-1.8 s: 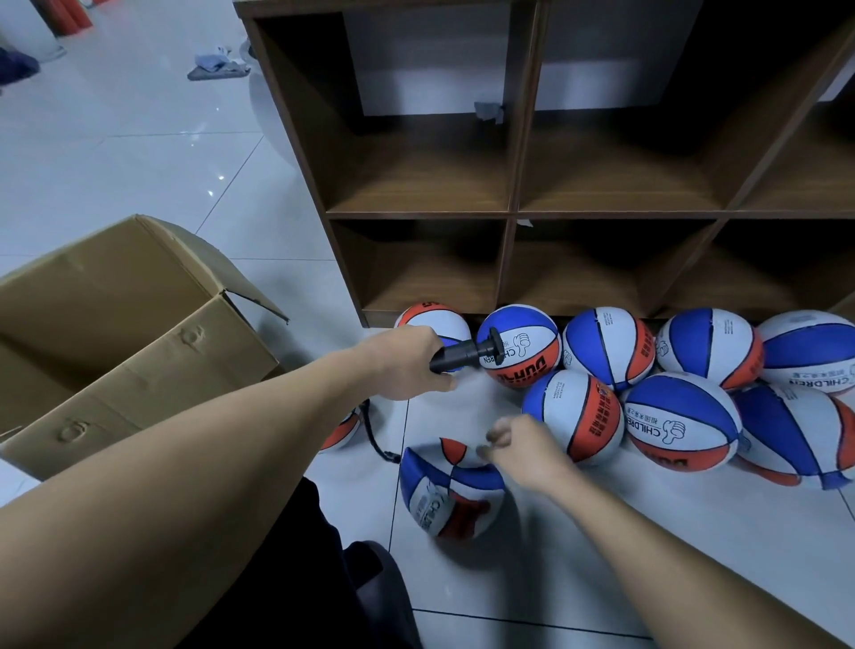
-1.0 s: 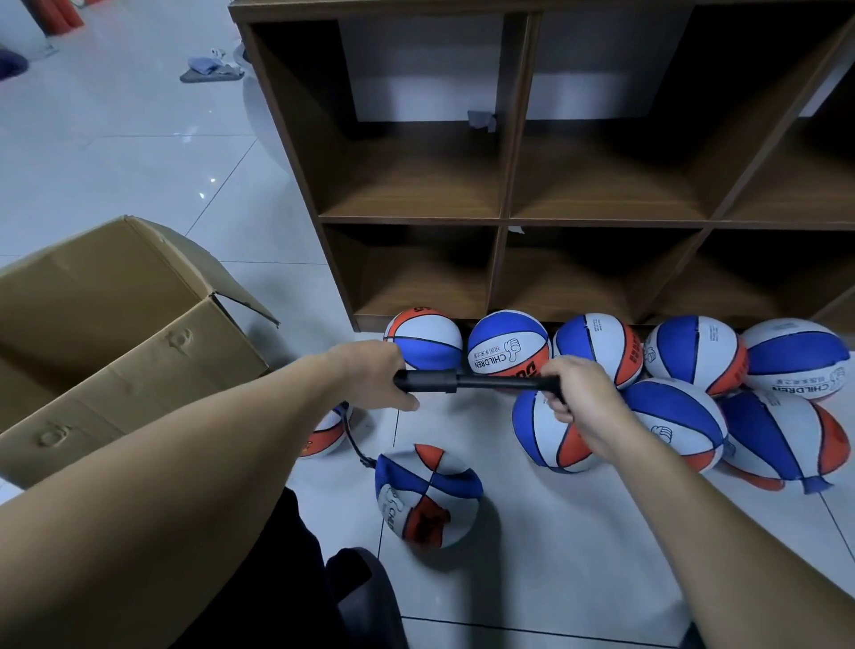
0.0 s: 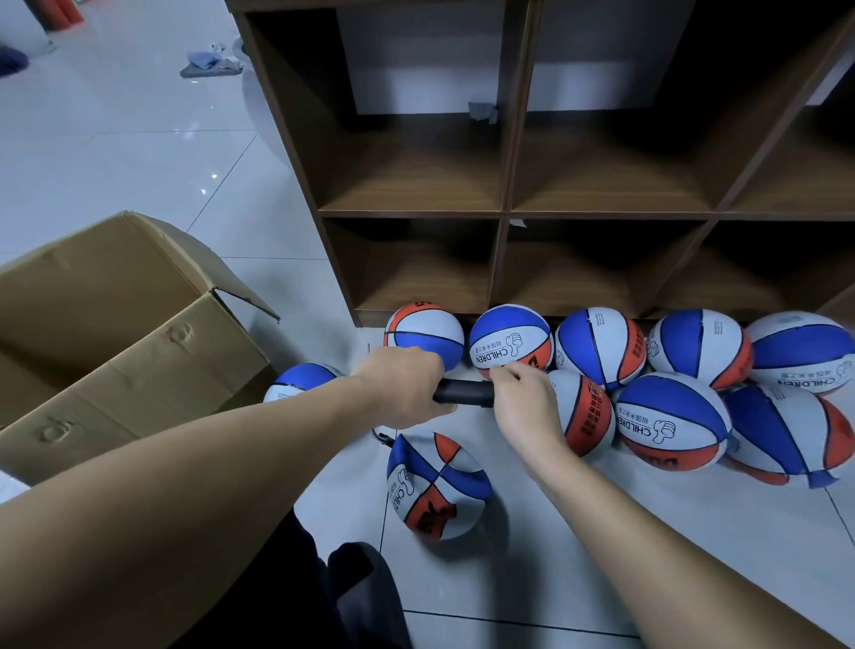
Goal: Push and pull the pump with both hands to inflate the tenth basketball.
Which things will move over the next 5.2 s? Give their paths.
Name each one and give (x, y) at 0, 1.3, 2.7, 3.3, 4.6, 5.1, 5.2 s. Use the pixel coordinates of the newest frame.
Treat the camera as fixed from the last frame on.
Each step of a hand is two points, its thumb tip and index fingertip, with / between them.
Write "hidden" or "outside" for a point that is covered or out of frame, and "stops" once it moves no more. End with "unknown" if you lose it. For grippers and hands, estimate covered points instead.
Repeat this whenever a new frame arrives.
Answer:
black hand pump: (454, 391) (458, 381) (460, 379) (447, 370) (456, 382) (446, 377) (450, 376)
left hand: (449, 396)/(419, 391) (446, 381)/(423, 381) (444, 379)/(427, 384) (421, 373)/(401, 376) (437, 381)/(421, 384) (417, 383)/(399, 382) (426, 381)/(405, 380)
right hand: (500, 373)/(506, 396) (507, 367)/(510, 386) (512, 362)/(513, 382) (551, 365)/(560, 374) (504, 373)/(502, 392) (559, 376)/(563, 383) (563, 374)/(571, 382)

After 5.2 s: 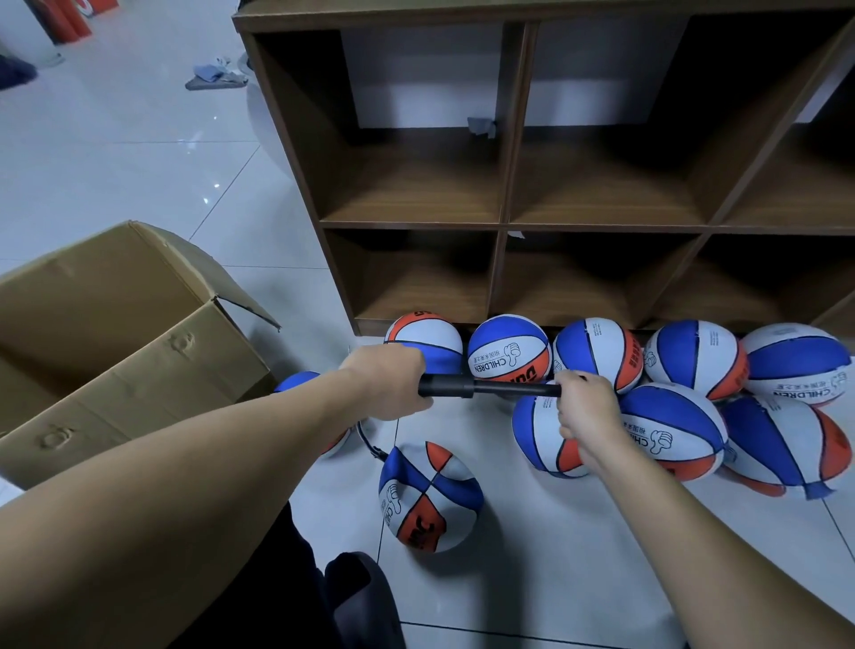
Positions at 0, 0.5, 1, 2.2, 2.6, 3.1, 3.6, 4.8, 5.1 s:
left hand: (426, 390)/(404, 389) (441, 391)/(414, 389) (449, 398)/(425, 395) (448, 401)/(417, 395) (452, 405)/(424, 397) (433, 403)/(401, 396) (432, 401)/(404, 397) (457, 407)/(428, 402) (433, 400)/(402, 395)
right hand: (561, 384)/(569, 391) (527, 376)/(529, 394) (505, 378)/(506, 399) (524, 387)/(524, 404) (506, 385)/(503, 407) (561, 376)/(574, 386) (541, 379)/(547, 398) (511, 380)/(517, 397) (563, 374)/(580, 379)

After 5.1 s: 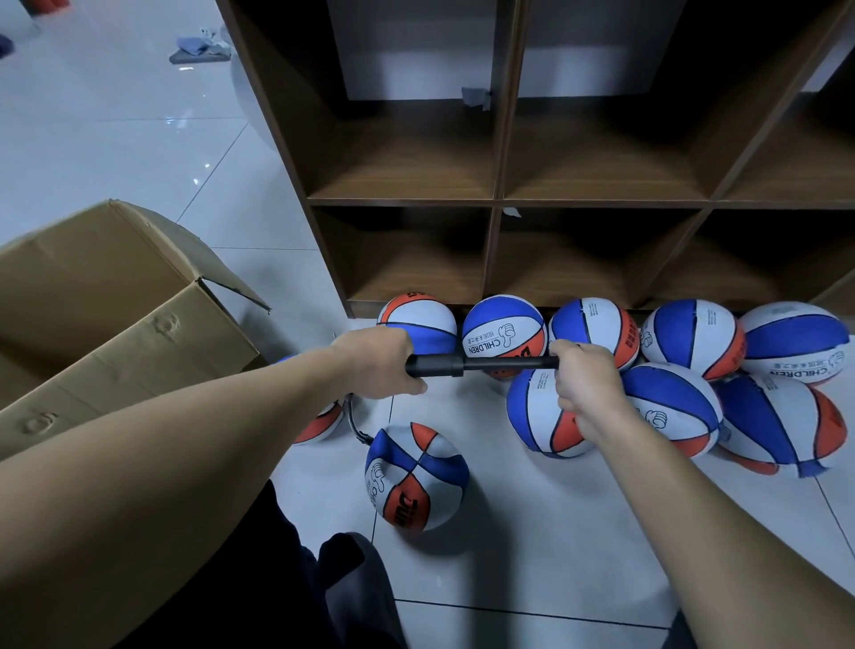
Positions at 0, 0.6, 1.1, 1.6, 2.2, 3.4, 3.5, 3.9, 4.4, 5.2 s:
left hand: (424, 382)/(392, 377) (437, 377)/(406, 372) (445, 386)/(417, 380) (439, 380)/(407, 374) (427, 373)/(398, 368) (441, 378)/(408, 373) (429, 376)/(395, 369) (431, 376)/(402, 372) (439, 379)/(411, 374) (429, 368)/(395, 364)
right hand: (557, 354)/(573, 360) (527, 358)/(530, 375) (500, 366)/(499, 386) (529, 349)/(537, 370) (536, 350)/(533, 370) (529, 349)/(536, 368) (554, 351)/(571, 361) (544, 364)/(547, 381) (517, 364)/(516, 382) (555, 347)/(567, 362)

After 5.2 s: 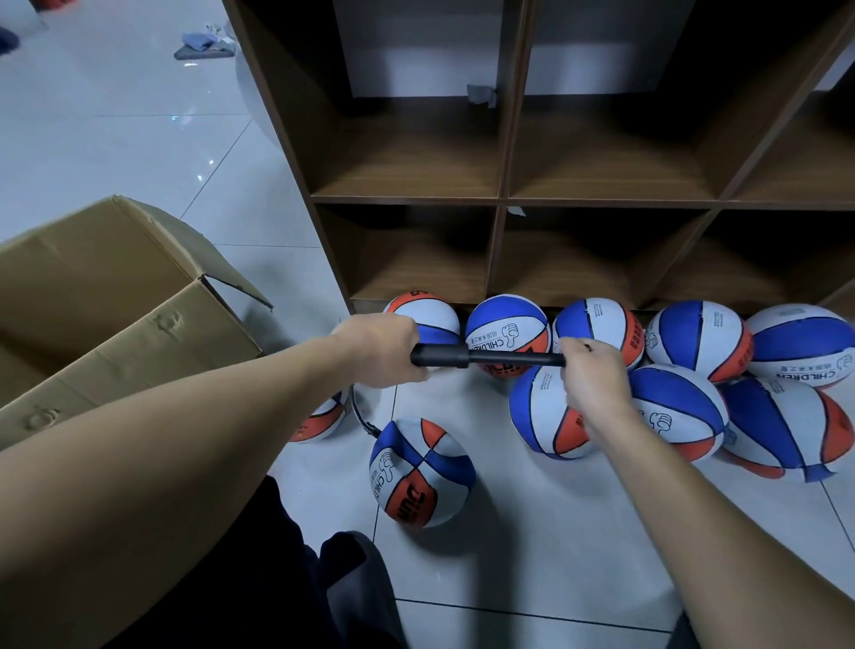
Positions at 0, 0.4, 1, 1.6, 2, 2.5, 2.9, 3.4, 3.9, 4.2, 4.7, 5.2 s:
black hand pump: (445, 355) (446, 363) (455, 369) (458, 362) (447, 359) (450, 365) (453, 369) (457, 371) (442, 357) (444, 359) (447, 366) (451, 374)
left hand: (432, 368)/(398, 363) (431, 370)/(399, 366) (446, 376)/(419, 372) (449, 372)/(420, 369) (429, 367)/(401, 363) (433, 370)/(410, 371) (439, 373)/(416, 372) (451, 381)/(427, 375) (423, 367)/(394, 365) (425, 366)/(399, 363) (430, 371)/(406, 371) (440, 381)/(416, 378)
right hand: (560, 348)/(572, 363) (550, 354)/(557, 371) (520, 353)/(517, 376) (516, 345)/(519, 368) (562, 350)/(574, 363) (535, 354)/(536, 374) (515, 353)/(514, 375) (505, 356)/(506, 378) (556, 347)/(568, 363) (560, 349)/(568, 367) (531, 350)/(528, 373) (510, 357)/(508, 381)

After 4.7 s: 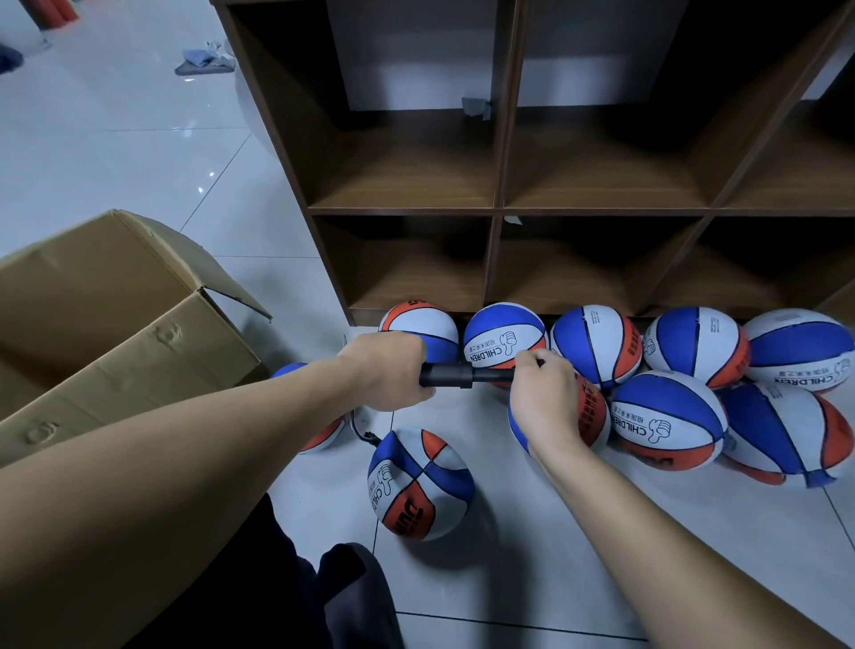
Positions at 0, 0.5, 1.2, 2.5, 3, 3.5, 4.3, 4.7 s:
left hand: (428, 380)/(404, 381) (438, 390)/(414, 388) (429, 390)/(397, 384) (436, 392)/(407, 387) (441, 396)/(415, 392) (425, 386)/(396, 382) (436, 389)/(410, 386) (445, 393)/(421, 389)
right hand: (528, 358)/(526, 381) (507, 365)/(506, 389) (547, 368)/(561, 383) (513, 363)/(512, 385) (495, 367)/(495, 390) (559, 358)/(574, 373) (519, 362)/(519, 384) (501, 368)/(501, 389)

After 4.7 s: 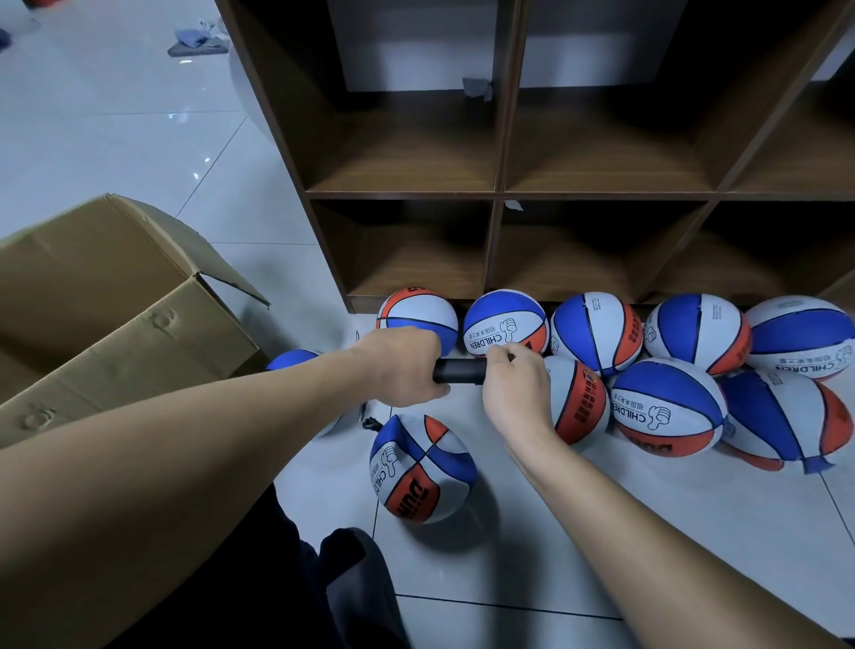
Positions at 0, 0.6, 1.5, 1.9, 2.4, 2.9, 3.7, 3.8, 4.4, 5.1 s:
left hand: (445, 380)/(420, 376) (419, 383)/(388, 376) (435, 384)/(412, 382) (437, 387)/(416, 384) (426, 380)/(397, 374) (428, 375)/(404, 376) (443, 383)/(422, 382) (444, 384)/(420, 380) (429, 368)/(405, 370) (445, 377)/(426, 377)
right hand: (501, 354)/(501, 376) (550, 356)/(560, 370) (508, 357)/(505, 381) (494, 357)/(487, 382) (560, 352)/(571, 367) (525, 358)/(524, 378) (499, 359)/(496, 382) (502, 358)/(504, 380) (552, 346)/(548, 368) (510, 354)/(501, 376)

